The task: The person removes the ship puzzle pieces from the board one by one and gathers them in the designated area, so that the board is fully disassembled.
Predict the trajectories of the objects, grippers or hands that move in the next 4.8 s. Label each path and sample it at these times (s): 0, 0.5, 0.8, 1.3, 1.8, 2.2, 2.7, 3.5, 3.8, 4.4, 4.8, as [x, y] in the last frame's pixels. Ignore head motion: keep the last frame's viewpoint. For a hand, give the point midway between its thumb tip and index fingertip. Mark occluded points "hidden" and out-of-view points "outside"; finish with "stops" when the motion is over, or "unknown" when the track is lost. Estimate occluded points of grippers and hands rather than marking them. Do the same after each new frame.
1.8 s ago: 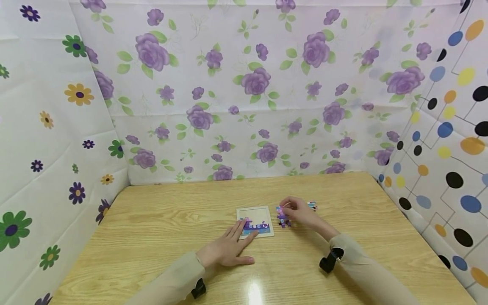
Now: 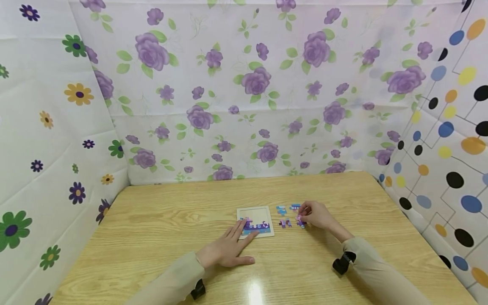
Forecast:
right hand: [295, 214] [295, 213] [290, 212] [278, 214] [263, 222] [261, 225] [260, 224] [246, 218] [244, 219] [245, 214] [249, 213]

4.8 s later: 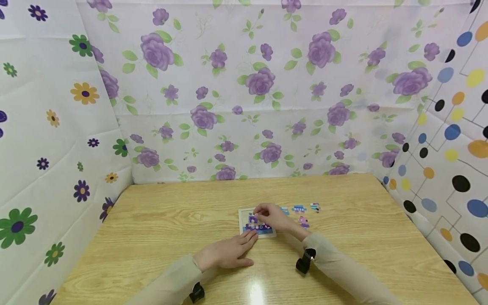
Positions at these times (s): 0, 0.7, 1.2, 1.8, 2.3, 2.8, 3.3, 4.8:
purple ship-deck puzzle piece: [253, 218] [268, 214] [277, 214] [290, 212] [302, 216] [310, 217] [318, 220] [321, 221]
right hand: [252, 213] [266, 209] [275, 209] [288, 207] [298, 208] [308, 210] [314, 212] [305, 210]

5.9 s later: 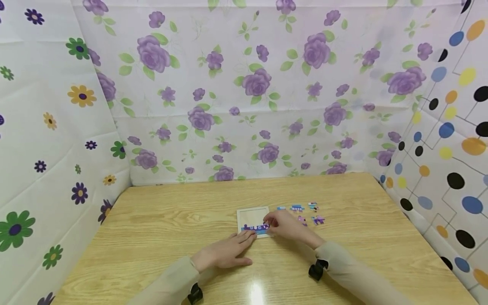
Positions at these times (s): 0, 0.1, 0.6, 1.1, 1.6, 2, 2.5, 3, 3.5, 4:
puzzle piece with life ring: [265, 229] [265, 229] [266, 229] [267, 228] [272, 228] [280, 230] [287, 238] stops
right hand: [262, 224] [260, 225] [261, 226] [262, 225] [268, 220] [276, 223] [282, 230] [284, 232] [279, 229] [269, 227]

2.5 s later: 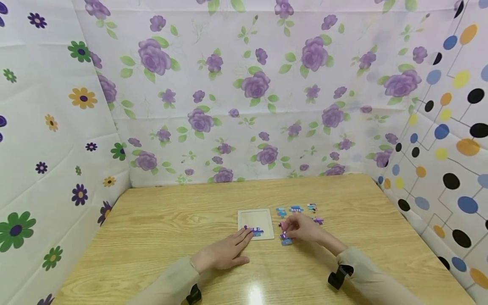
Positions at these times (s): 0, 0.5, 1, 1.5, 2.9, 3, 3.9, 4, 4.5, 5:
puzzle piece with hull windows: [257, 231] [257, 231] [257, 231] [257, 231] [255, 231] [255, 231] [266, 229] [266, 228] [271, 227] [279, 227]
right hand: [281, 231] [283, 232] [278, 229] [269, 228] [255, 229] [256, 227] [266, 222] [267, 222] [271, 221] [279, 220]

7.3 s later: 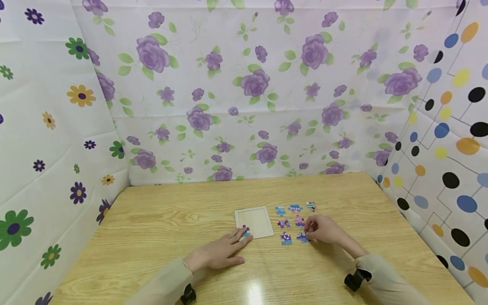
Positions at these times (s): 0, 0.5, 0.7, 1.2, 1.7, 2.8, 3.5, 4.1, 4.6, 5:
blue and purple corner puzzle piece: [246, 232] [246, 232] [246, 232] [246, 232] [246, 232] [245, 229] [261, 226] [275, 225] [283, 226] [292, 224]
right hand: [301, 231] [286, 225] [280, 224] [266, 223] [251, 225] [242, 222] [257, 218] [271, 217] [279, 217] [286, 215]

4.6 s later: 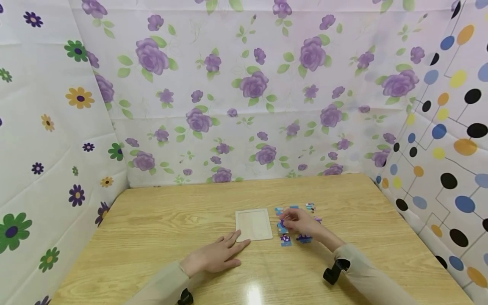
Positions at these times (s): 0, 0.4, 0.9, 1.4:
blue and purple corner puzzle piece: [282, 227] [291, 225] [300, 226] [309, 229]
right hand: [278, 218] [286, 217] [293, 217] [302, 218]

